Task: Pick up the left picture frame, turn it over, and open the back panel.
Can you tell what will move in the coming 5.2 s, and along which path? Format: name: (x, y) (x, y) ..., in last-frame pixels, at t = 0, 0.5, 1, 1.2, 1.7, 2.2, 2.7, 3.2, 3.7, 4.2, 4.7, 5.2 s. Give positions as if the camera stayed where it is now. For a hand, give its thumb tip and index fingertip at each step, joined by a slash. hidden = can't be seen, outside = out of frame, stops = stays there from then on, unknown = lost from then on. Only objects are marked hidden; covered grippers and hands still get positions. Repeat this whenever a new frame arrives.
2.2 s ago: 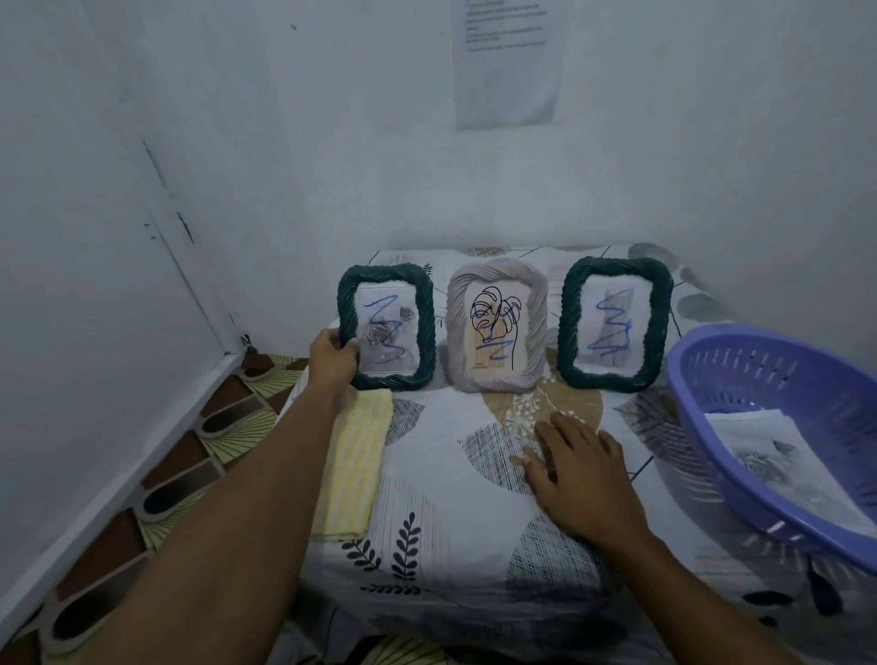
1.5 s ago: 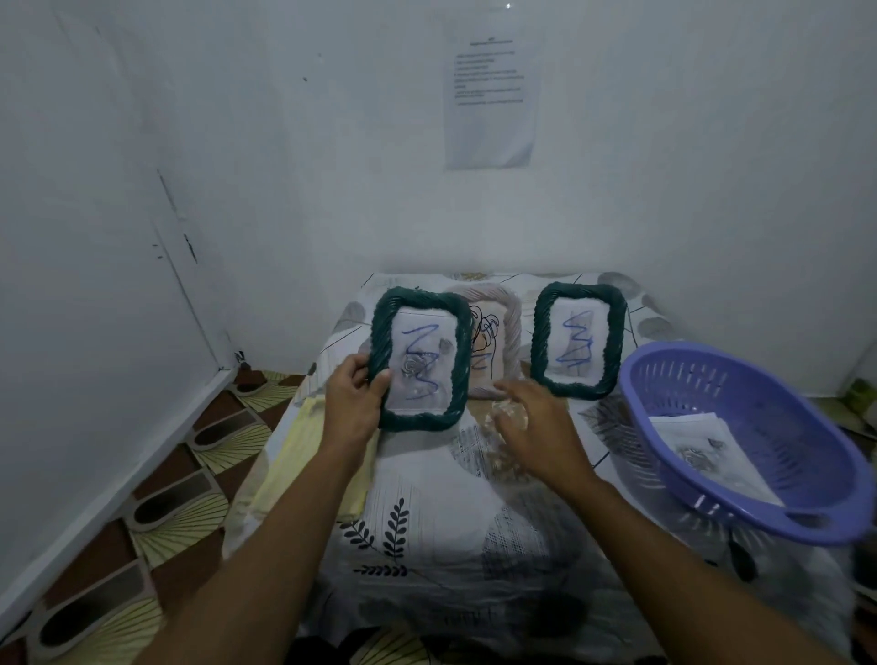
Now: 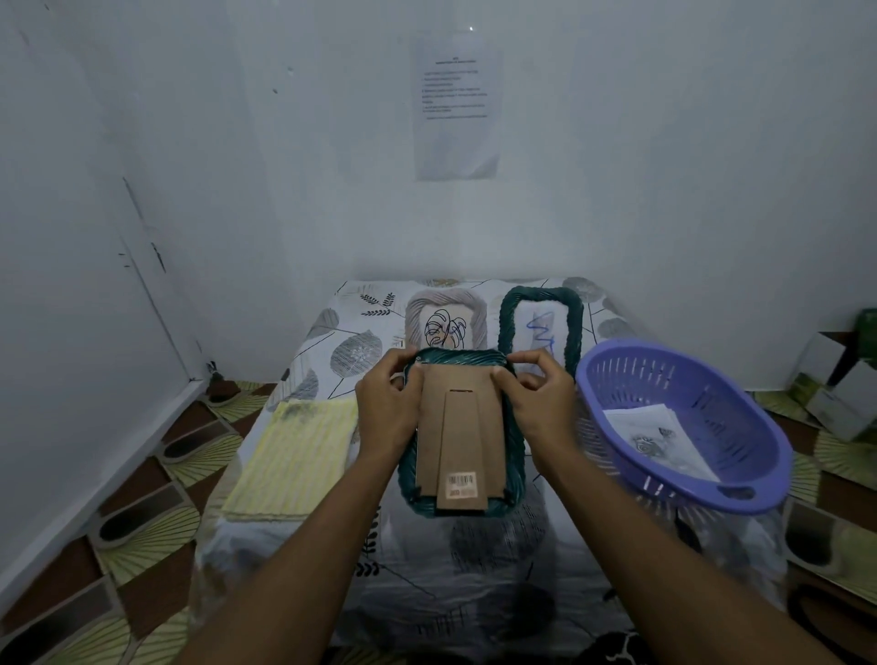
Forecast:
green braided picture frame: (462, 433) (469, 429) (470, 433) (469, 429) (456, 386) (470, 376) (473, 388) (473, 403) (499, 433) (503, 451) stops
brown cardboard back panel: (462, 435) (469, 430) (470, 434) (469, 430) (454, 389) (469, 376) (471, 388) (473, 403) (500, 431) (504, 449) stops
left hand: (416, 361)/(420, 347) (416, 364)/(422, 345) (417, 369)/(421, 349) (417, 367)/(416, 345) (403, 389)/(399, 382) (438, 405)/(415, 364) (430, 422)/(419, 378) (437, 438)/(421, 389) (455, 454)/(452, 426) (461, 459)/(460, 435) (472, 468)/(460, 434) (476, 447)/(465, 423)
right hand: (495, 364)/(506, 360) (513, 369)/(509, 358) (511, 368)/(508, 358) (512, 365)/(508, 355) (512, 377)/(506, 370) (512, 411)/(521, 381) (506, 430)/(518, 379) (516, 447)/(521, 401) (556, 449)/(532, 416) (563, 470)/(553, 470) (555, 453)/(544, 432) (557, 453)/(546, 431)

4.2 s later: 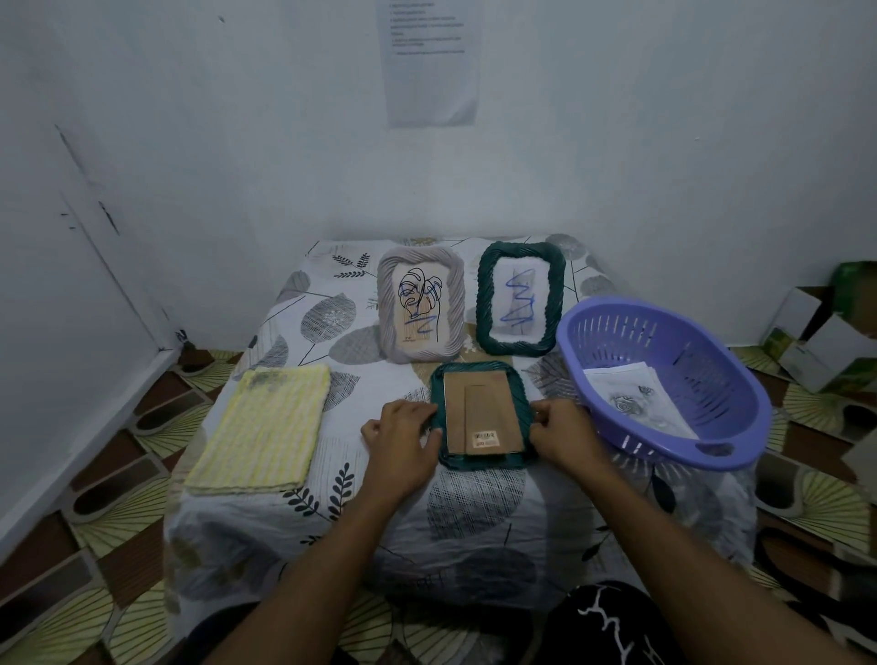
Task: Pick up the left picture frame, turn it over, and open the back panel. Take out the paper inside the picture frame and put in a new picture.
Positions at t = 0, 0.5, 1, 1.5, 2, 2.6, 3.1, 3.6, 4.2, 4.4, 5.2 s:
brown cardboard back panel: (482, 413) (482, 414) (483, 413) (485, 407) (484, 407) (482, 407) (483, 406) (483, 407) (483, 406) (479, 407) (376, 424)
left hand: (437, 424)/(436, 400) (448, 434)/(436, 399) (452, 412)/(441, 388) (489, 390)/(473, 379) (478, 389)/(472, 380) (455, 390)/(450, 365) (460, 387)/(461, 367) (454, 385)/(462, 368) (449, 392)/(455, 365) (446, 399)/(446, 370) (358, 401)/(356, 394)
right hand: (542, 432)/(532, 432) (534, 416)/(523, 395) (536, 415)/(525, 393) (539, 412)/(526, 392) (538, 412)/(525, 392) (534, 413)/(525, 393) (535, 413)/(524, 393) (534, 413)/(525, 393) (534, 413)/(524, 393) (532, 412)/(522, 392) (513, 414)/(507, 402)

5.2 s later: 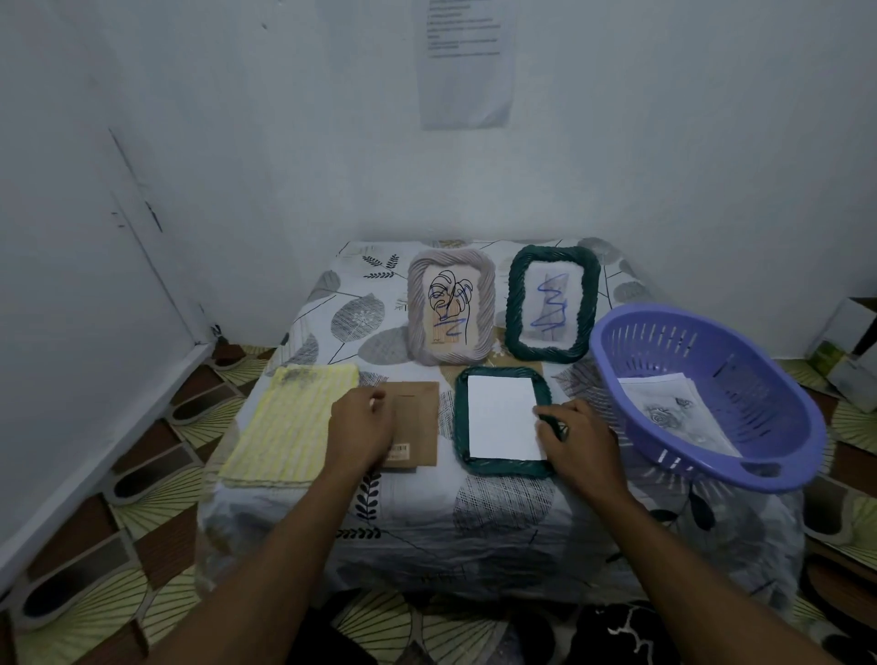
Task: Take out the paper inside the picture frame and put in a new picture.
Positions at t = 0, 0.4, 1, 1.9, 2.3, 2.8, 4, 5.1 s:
white paper with gray print: (503, 417) (503, 417) (505, 416) (529, 389) (595, 412) (611, 430) (605, 414) (605, 414)
white paper with gray flower drawing: (674, 414) (674, 414) (674, 414) (674, 414) (674, 414) hidden (658, 407) (518, 384)
left hand: (387, 402)/(384, 394) (418, 423)/(413, 402) (497, 418)/(479, 388) (492, 381)/(494, 365) (555, 404)/(556, 394) (566, 400)/(560, 390) (616, 383)/(598, 353) (487, 372)/(466, 347)
right hand: (542, 421)/(537, 409) (540, 422)/(537, 410) (542, 421)/(542, 405) (593, 365)/(605, 341) (626, 370)/(633, 353) (601, 385)/(613, 361) (632, 414)/(658, 415) (543, 371)/(542, 362)

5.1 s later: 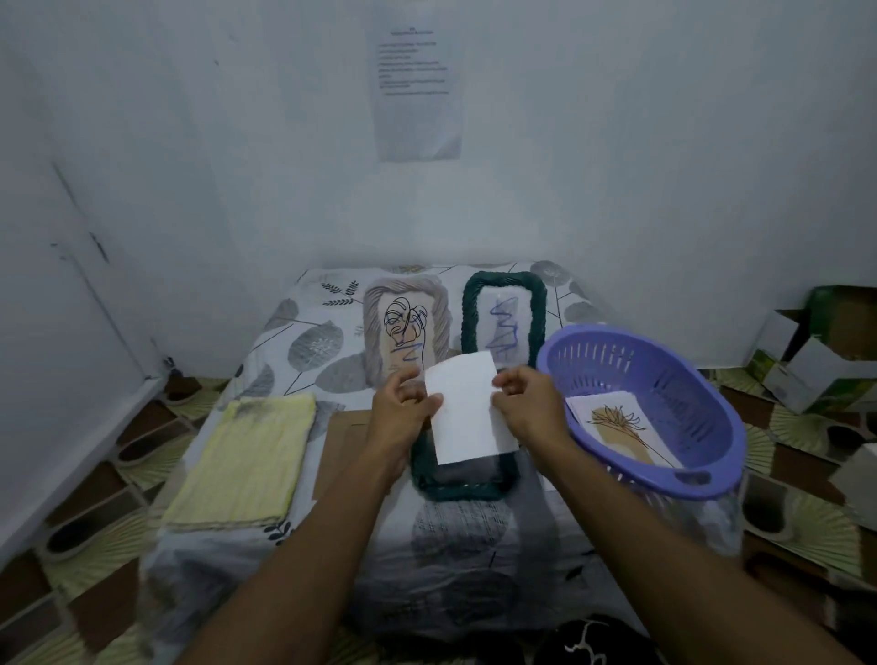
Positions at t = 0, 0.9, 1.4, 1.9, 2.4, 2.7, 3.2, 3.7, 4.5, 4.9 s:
brown cardboard back panel: (348, 454) (348, 454) (348, 454) (356, 455) (438, 420) (447, 430) (453, 434) (453, 446) stops
white paper with gray flower drawing: (470, 407) (455, 438) (455, 437) (448, 440) (464, 460) hidden hidden hidden hidden hidden
left hand: (441, 396)/(421, 372) (429, 441)/(429, 419) (427, 433)/(425, 421) (366, 444)/(346, 455) (439, 395)/(427, 405) (412, 424)/(411, 395) (421, 431)/(416, 399) (421, 440)/(419, 417) (419, 434)/(413, 409) (418, 433)/(414, 402)
right hand: (495, 392)/(494, 384) (479, 436)/(483, 421) (481, 431)/(483, 416) (482, 432)/(482, 419) (469, 402)/(469, 377) (483, 417)/(474, 384) (485, 418)/(483, 392) (481, 427)/(478, 409) (478, 424)/(484, 398) (476, 424)/(477, 398)

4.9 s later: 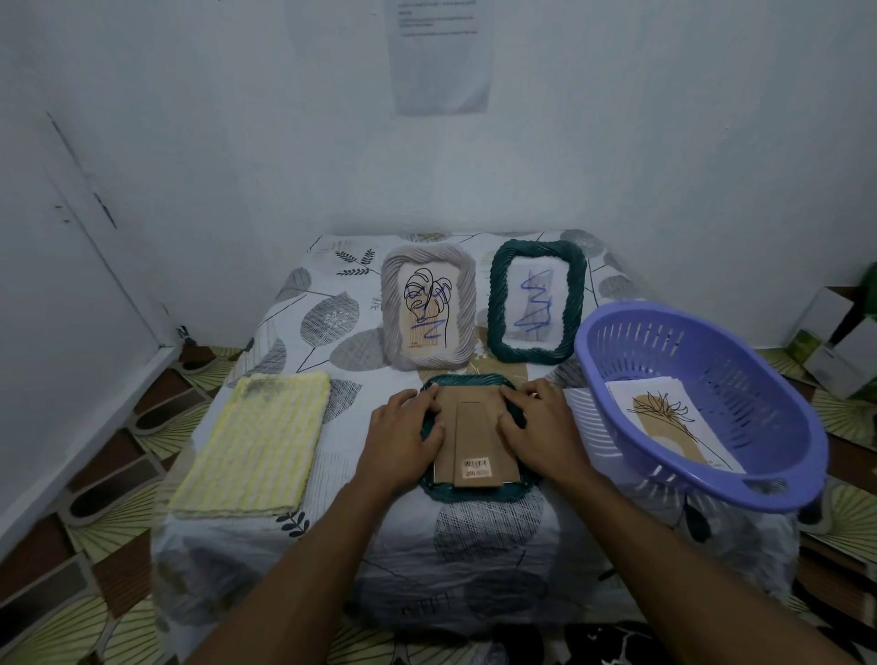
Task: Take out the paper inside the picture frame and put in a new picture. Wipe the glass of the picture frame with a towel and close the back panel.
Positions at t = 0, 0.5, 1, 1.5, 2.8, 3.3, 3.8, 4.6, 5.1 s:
green braided picture frame: (473, 436) (470, 424) (470, 430) (473, 427) (475, 427) (473, 426) (453, 393) (445, 413) (425, 424)
brown cardboard back panel: (474, 435) (470, 423) (471, 426) (474, 423) (475, 424) (472, 423) (458, 379) hidden hidden
white paper with gray flower drawing: hidden hidden hidden hidden hidden hidden hidden (445, 409) (426, 420)
left hand: (440, 418)/(435, 384) (435, 415)/(433, 402) (439, 485)/(424, 468) (442, 481)/(434, 459) (446, 479)/(442, 455) (444, 458)/(432, 434) (512, 389)/(459, 364) (314, 400)/(310, 388) (286, 422)/(246, 388)
right hand: (503, 410)/(504, 381) (499, 400)/(497, 382) (504, 484)/(522, 457) (510, 476)/(525, 443) (512, 480)/(521, 452) (517, 444)/(524, 420) (524, 391)/(506, 375) (485, 387)/(481, 371) (461, 389)/(457, 368)

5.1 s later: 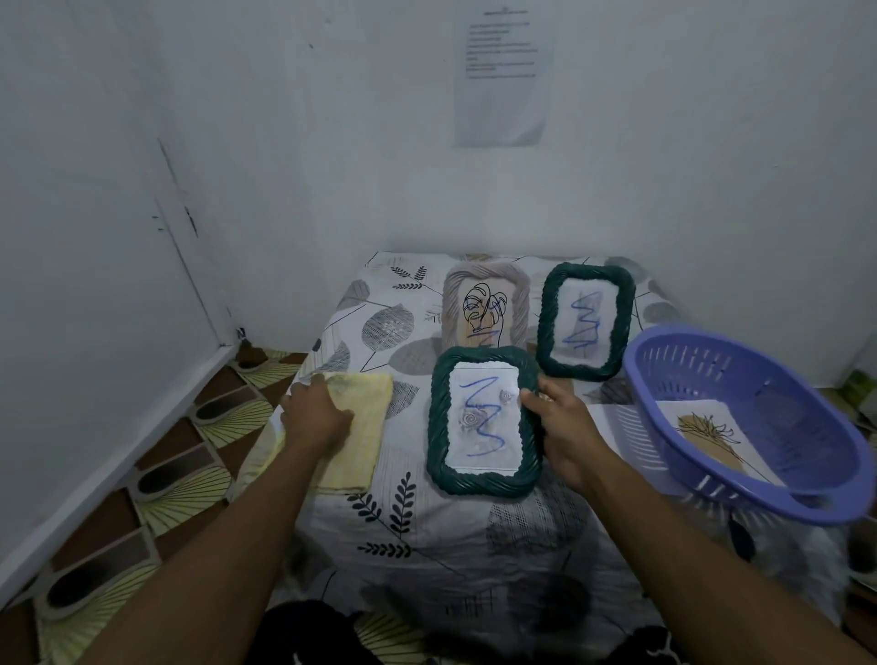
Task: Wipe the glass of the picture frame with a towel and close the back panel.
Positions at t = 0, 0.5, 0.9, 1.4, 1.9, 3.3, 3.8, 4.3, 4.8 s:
green braided picture frame: (484, 421) (493, 425) (501, 429) (503, 430) (500, 422) (506, 413) (524, 401) (519, 407) (510, 414)
white paper with gray flower drawing: (484, 418) (493, 422) (501, 427) (501, 427) (507, 421) (513, 395) (525, 398) (519, 404) (520, 413)
yellow checked towel: (329, 432) (333, 430) (338, 432) (347, 432) (404, 433) (436, 431) (429, 432) (423, 432) (441, 415)
left hand: (352, 414)/(318, 381) (402, 397)/(396, 384) (420, 426)/(422, 417) (432, 397)/(420, 381) (501, 451)/(503, 406) (532, 454)/(536, 405) (511, 469)/(510, 428) (509, 471)/(505, 429) (521, 434)/(524, 391)
right hand: (517, 393)/(512, 374) (527, 392)/(517, 380) (535, 397)/(524, 389) (535, 397)/(526, 388) (536, 389)/(525, 381) (551, 381)/(534, 380) (569, 372)/(552, 371) (563, 375)/(544, 373) (549, 381)/(530, 377)

